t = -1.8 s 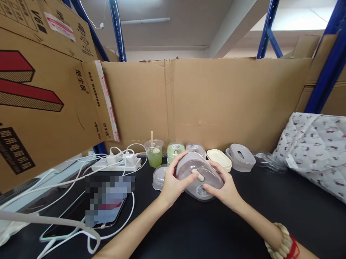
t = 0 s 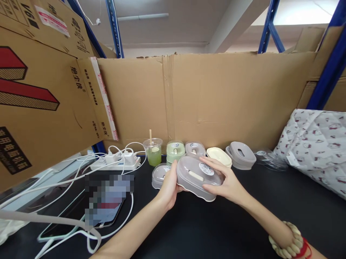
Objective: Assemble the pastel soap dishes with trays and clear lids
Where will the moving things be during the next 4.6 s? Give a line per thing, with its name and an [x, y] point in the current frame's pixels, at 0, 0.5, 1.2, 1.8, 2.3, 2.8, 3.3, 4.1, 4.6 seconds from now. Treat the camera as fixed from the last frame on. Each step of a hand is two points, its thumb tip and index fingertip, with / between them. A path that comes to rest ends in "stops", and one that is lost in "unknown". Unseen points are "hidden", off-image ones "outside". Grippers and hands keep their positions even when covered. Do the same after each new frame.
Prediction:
lilac soap dish with clear lid: [199, 178] [198, 179] [201, 165] [202, 165] [207, 169] [203, 170] [214, 171] stops
lilac slotted soap dish body: [243, 152] [243, 152] [243, 152] [243, 152] [243, 152] [243, 152] [242, 151] [241, 151] [250, 139]
left hand: [176, 161]/[189, 165] [176, 161]/[188, 166] [185, 158]/[184, 150] [179, 153]/[187, 152] [192, 177]/[198, 163] [194, 178]/[194, 164] [196, 176]/[199, 172] [191, 170]/[191, 173] [193, 170]/[193, 174]
right hand: [201, 187]/[197, 160] [199, 189]/[196, 161] [208, 167]/[206, 152] [203, 181]/[210, 148] [209, 179]/[211, 158] [207, 190]/[206, 157] [237, 162]/[238, 152] [234, 161]/[238, 151] [239, 152]/[241, 145]

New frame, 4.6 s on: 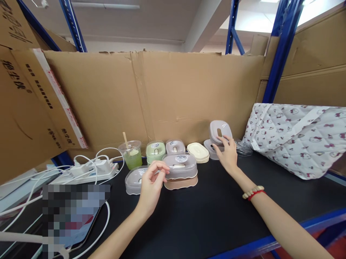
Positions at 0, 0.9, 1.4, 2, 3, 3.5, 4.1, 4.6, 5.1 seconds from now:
lilac slotted soap dish body: [220, 132] [165, 171] [169, 167] [159, 164] [164, 173] [162, 177] [151, 166] [147, 166] [158, 166]
cream soap dish tray: [198, 150] [196, 150] [199, 136] [174, 147] [164, 170] [166, 173] [157, 161] [159, 161] [162, 160]
clear lid with round sticker: [244, 147] [244, 147] [244, 147] [244, 147] hidden hidden [220, 126] [151, 163] [162, 167]
left hand: [168, 169]/[169, 172] [162, 162]/[167, 169] [164, 158]/[168, 159] [157, 158]/[159, 156] [151, 160]/[156, 162] [156, 162]/[164, 165] [146, 152]/[156, 151] [153, 156]/[155, 153] [168, 165]/[160, 152]
right hand: [213, 144]/[215, 138] [200, 162]/[196, 156] [197, 152]/[196, 146] [179, 181]/[178, 182] [222, 143]/[221, 136] unknown

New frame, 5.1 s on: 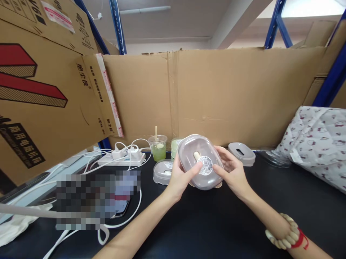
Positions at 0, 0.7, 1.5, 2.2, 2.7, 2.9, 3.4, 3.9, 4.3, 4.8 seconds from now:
lilac slotted soap dish body: [199, 161] [220, 158] [197, 158] [185, 152] [182, 148] [180, 140] [160, 148] [171, 163] [169, 165] [165, 163]
cream soap dish tray: [197, 156] [214, 158] [195, 155] [183, 150] [181, 148] [177, 140] hidden hidden hidden hidden
clear lid with round sticker: [201, 163] [223, 165] [199, 157] [184, 145] [182, 143] [180, 136] [162, 145] [170, 158] [170, 160] [166, 159]
left hand: [203, 162]/[191, 148] [223, 190]/[206, 156] [195, 157]/[190, 149] [162, 145]/[178, 137] [164, 140]/[179, 137] [162, 138]/[174, 133] [152, 139]/[147, 137] [163, 148]/[166, 142] [174, 152]/[180, 153] [188, 158]/[191, 164]
right hand: [210, 165]/[209, 148] [228, 173]/[220, 152] [203, 165]/[207, 136] [183, 158]/[178, 136] [181, 167]/[176, 135] [189, 136]/[188, 126] [168, 167]/[160, 130] unknown

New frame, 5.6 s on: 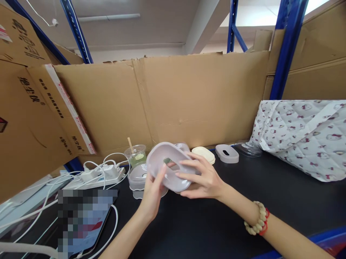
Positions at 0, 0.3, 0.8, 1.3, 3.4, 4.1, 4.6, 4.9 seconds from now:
lilac slotted soap dish body: [170, 166] [165, 172] [160, 169] [160, 173] [161, 177] [177, 176] [175, 176] [181, 186]
cream soap dish tray: [203, 154] [203, 154] [209, 134] [178, 153] [163, 172] [178, 171] [180, 173] [185, 184]
clear lid with round sticker: [250, 149] [250, 149] [250, 149] [250, 149] hidden [238, 129] [176, 171] [185, 192]
left hand: [166, 163]/[165, 157] [154, 158]/[162, 166] [145, 158]/[160, 158] [149, 159]/[159, 158] [147, 161]/[152, 162] [158, 161]/[167, 158] [163, 163]/[160, 157] [183, 198]/[166, 162]
right hand: [185, 186]/[180, 169] [204, 158]/[201, 149] [205, 150]/[205, 147] [184, 192]/[176, 172] unknown

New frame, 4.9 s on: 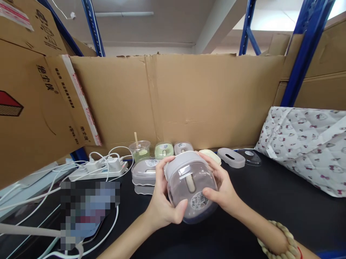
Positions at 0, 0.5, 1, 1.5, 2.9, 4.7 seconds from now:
lilac slotted soap dish body: [191, 184] [188, 184] [191, 186] [189, 186] [145, 210] [145, 210]
cream soap dish tray: [190, 183] [188, 183] [190, 187] [188, 190] hidden [137, 215]
clear lid with round sticker: [192, 191] [190, 192] [192, 196] [191, 198] [144, 203] [144, 203]
lilac slotted soap dish body: [231, 158] [231, 158] [231, 158] [231, 158] hidden [168, 158]
left hand: [189, 196]/[175, 158] [191, 193]/[177, 166] [193, 197]/[181, 169] [191, 201]/[181, 171] [156, 228]/[163, 215] [157, 153]/[161, 151]
right hand: [202, 192]/[195, 154] [199, 197]/[190, 159] [195, 202]/[192, 168] [197, 208]/[190, 162] unknown

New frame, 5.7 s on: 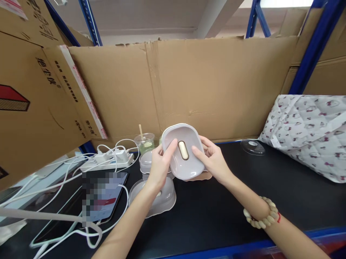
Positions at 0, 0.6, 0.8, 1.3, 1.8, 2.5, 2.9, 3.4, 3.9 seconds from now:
lilac slotted soap dish body: [183, 151] [182, 149] [184, 145] [178, 143] [186, 145] [186, 153] [181, 155] [179, 152] [175, 151]
cream soap dish tray: [183, 150] [181, 145] [183, 142] [182, 145] [181, 149] [179, 154] [173, 153] [170, 152] [162, 148]
clear lid with round sticker: [252, 147] [251, 144] [240, 123] [173, 140] [184, 153] [184, 160] [177, 159] [173, 150] [168, 151]
left hand: [178, 140]/[178, 145] [168, 138]/[176, 138] [169, 135]/[180, 134] [172, 138]/[175, 133] [191, 155]/[179, 138] [191, 159]/[174, 132] [178, 149]/[162, 136] [147, 141]/[160, 134] [168, 145]/[153, 133]
right hand: [194, 143]/[188, 137] [241, 147]/[249, 143] [233, 127]/[235, 122] [182, 147]/[182, 127] [189, 159]/[186, 127] [188, 155]/[186, 128] [178, 156]/[183, 125] [175, 166]/[175, 125] [178, 167]/[184, 124]

